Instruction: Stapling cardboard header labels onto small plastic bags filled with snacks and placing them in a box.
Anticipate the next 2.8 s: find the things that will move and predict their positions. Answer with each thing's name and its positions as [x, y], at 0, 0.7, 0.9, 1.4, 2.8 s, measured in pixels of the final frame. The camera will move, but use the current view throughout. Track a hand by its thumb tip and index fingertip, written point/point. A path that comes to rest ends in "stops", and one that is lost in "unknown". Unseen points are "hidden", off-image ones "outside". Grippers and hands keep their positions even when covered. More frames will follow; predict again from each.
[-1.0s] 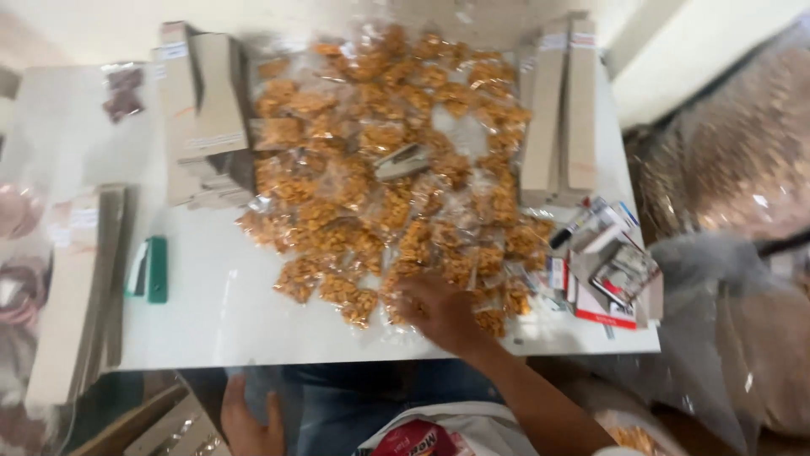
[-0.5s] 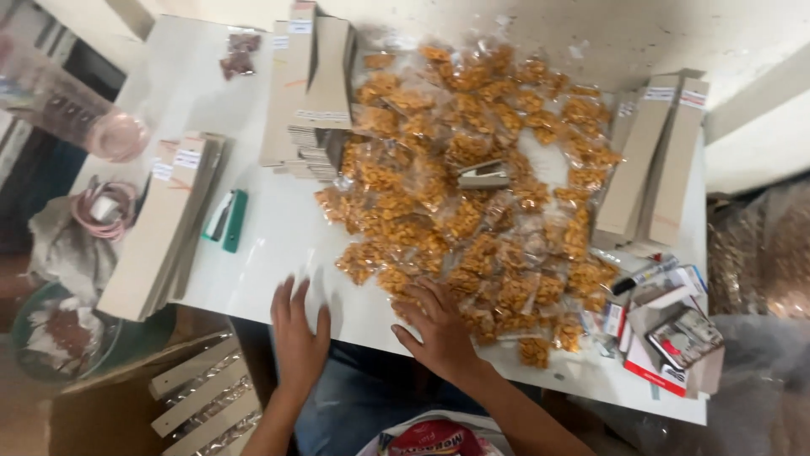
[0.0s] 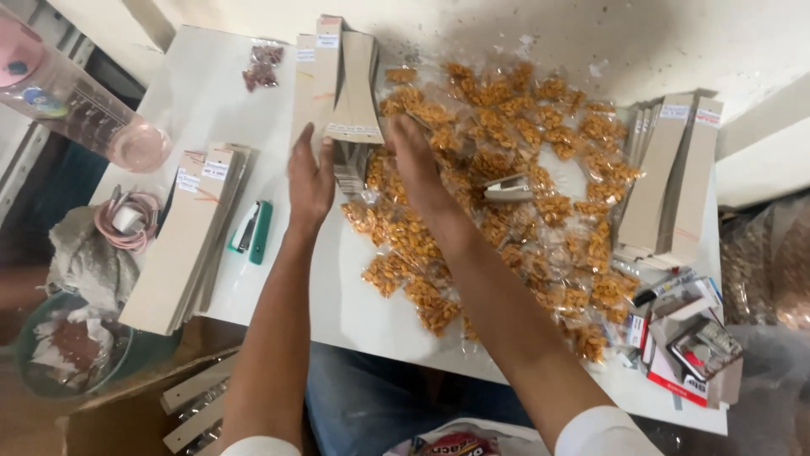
cardboard strip with white label: [325, 81] [325, 81] [325, 81] [323, 80] [433, 209]
stack of cardboard strips: [351, 108] [346, 105] [345, 103] [343, 103] [332, 110]
left hand: [329, 141]/[310, 125] [337, 138]/[324, 128] [334, 136]/[321, 128] [334, 138]/[325, 130] [376, 246]/[380, 186]
right hand: [390, 114]/[402, 114] [352, 108]/[368, 144] [339, 111]/[357, 138] [323, 113]/[372, 142] [489, 282]/[474, 228]

